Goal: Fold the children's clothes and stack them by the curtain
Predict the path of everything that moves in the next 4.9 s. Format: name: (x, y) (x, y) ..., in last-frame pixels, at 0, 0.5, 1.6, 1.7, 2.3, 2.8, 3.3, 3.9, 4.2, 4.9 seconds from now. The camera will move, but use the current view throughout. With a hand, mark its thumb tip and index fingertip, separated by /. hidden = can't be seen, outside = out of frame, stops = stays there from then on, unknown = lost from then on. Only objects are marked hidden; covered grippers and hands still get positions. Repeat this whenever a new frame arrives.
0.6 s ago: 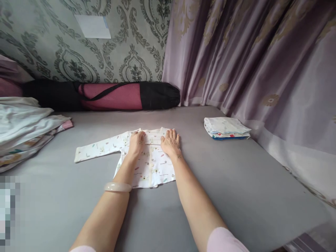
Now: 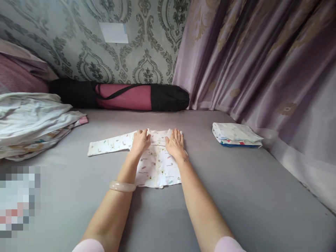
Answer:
left hand: (148, 135)/(147, 131) (112, 138)/(108, 139) (103, 143)/(98, 145) (103, 144)/(99, 144) (103, 131)/(96, 127) (132, 120)/(128, 114) (149, 124)/(145, 120) (133, 134)/(135, 128) (139, 139)/(141, 127) (140, 143)/(143, 130)
right hand: (168, 137)/(174, 131) (166, 137)/(172, 132) (143, 145)/(150, 136) (143, 145)/(150, 136) (135, 145)/(138, 136) (135, 147)/(134, 138) (157, 133)/(152, 134) unknown

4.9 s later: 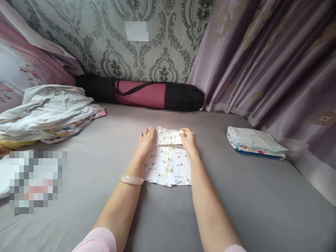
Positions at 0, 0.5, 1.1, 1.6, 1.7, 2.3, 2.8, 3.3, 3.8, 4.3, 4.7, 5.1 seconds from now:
left hand: (152, 140)/(155, 128) (151, 140)/(156, 131) (163, 130)/(163, 130) (162, 136)/(160, 131) (161, 136)/(157, 130) (163, 135)/(156, 128) (162, 134)/(157, 128) (144, 126)/(145, 125) (134, 124)/(135, 122) (133, 125)/(134, 122) (136, 126)/(136, 122) (145, 129)/(145, 130)
right hand: (181, 134)/(181, 129) (186, 137)/(182, 131) (158, 146)/(157, 132) (166, 140)/(170, 133) (168, 139)/(172, 133) (182, 135)/(191, 131) (178, 135)/(184, 130) (163, 139)/(165, 131) (154, 137)/(158, 130) (148, 137)/(153, 129) (143, 137)/(149, 129) (175, 140)/(174, 133)

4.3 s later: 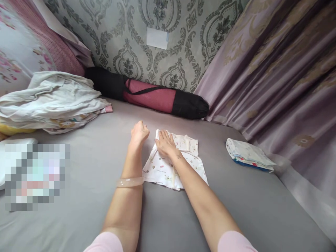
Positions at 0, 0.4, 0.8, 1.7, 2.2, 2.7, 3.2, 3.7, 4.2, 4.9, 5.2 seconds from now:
white patterned baby shirt: (175, 160) (175, 160) (175, 160) (175, 160) (178, 161) (180, 153) (179, 145) stops
left hand: (144, 126)/(144, 123) (146, 127)/(145, 123) (155, 132)/(153, 132) (153, 162)/(145, 151) (150, 180)/(154, 169) (160, 150)/(159, 150) (161, 131)/(160, 134) (157, 132)/(156, 133) (159, 131)/(154, 127) (171, 143)/(168, 137) (170, 142)/(169, 137)
right hand: (156, 139)/(160, 132) (151, 138)/(156, 131) (183, 145)/(181, 138) (204, 181)/(202, 174) (212, 187)/(203, 180) (210, 161)/(206, 160) (205, 142)/(202, 143) (199, 142)/(197, 144) (202, 145)/(200, 144) (188, 146)/(192, 141) (184, 144)/(186, 138)

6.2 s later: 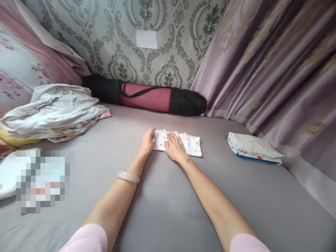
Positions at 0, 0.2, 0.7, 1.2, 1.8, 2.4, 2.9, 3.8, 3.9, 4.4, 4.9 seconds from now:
white patterned baby shirt: (176, 143) (175, 143) (175, 143) (176, 143) (177, 143) (174, 143) (174, 143) (175, 142) (176, 141) (181, 135) (177, 155)
left hand: (153, 136)/(157, 129) (149, 134)/(153, 129) (146, 130)/(149, 127) (145, 129)/(148, 127) (157, 132)/(160, 129) (167, 141)/(168, 137) (165, 138)/(163, 133) (156, 134)/(159, 132) (158, 133)/(159, 132) (161, 132)/(159, 131) (157, 151)/(157, 151)

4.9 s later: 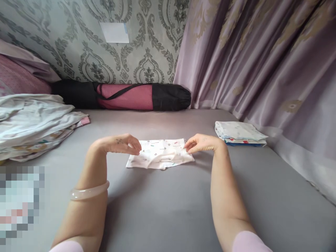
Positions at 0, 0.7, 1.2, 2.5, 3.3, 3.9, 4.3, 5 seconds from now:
left hand: (138, 152)/(140, 152) (155, 148)/(157, 143) (153, 142)/(147, 137) (135, 135)/(135, 136) (132, 133)/(132, 133) (135, 137)/(134, 143) (139, 141)/(133, 149) (144, 146)/(135, 153)
right hand: (188, 153)/(184, 150) (157, 151)/(158, 139) (170, 141)/(171, 135) (155, 151)/(157, 140) (142, 155)/(145, 142) (133, 162)/(133, 150) (139, 160)/(133, 156) (171, 154)/(174, 143)

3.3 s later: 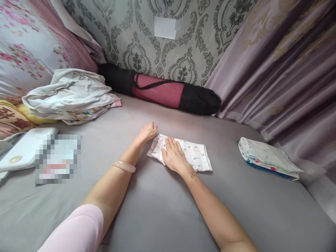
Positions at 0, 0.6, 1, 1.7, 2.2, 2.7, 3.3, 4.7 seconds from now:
white patterned baby shirt: (180, 153) (180, 153) (180, 153) (176, 153) (177, 153) (174, 153) (205, 158) (277, 198)
left hand: (156, 126)/(154, 125) (158, 131)/(155, 136) (160, 135)/(153, 141) (165, 141)/(155, 146) (161, 147)/(152, 149) unknown
right hand: (163, 149)/(166, 138) (154, 153)/(155, 142) (159, 153)/(155, 148) (191, 157)/(194, 147) (212, 158)/(208, 156) (200, 158)/(202, 156) (228, 163)/(226, 164) (327, 211)/(324, 204)

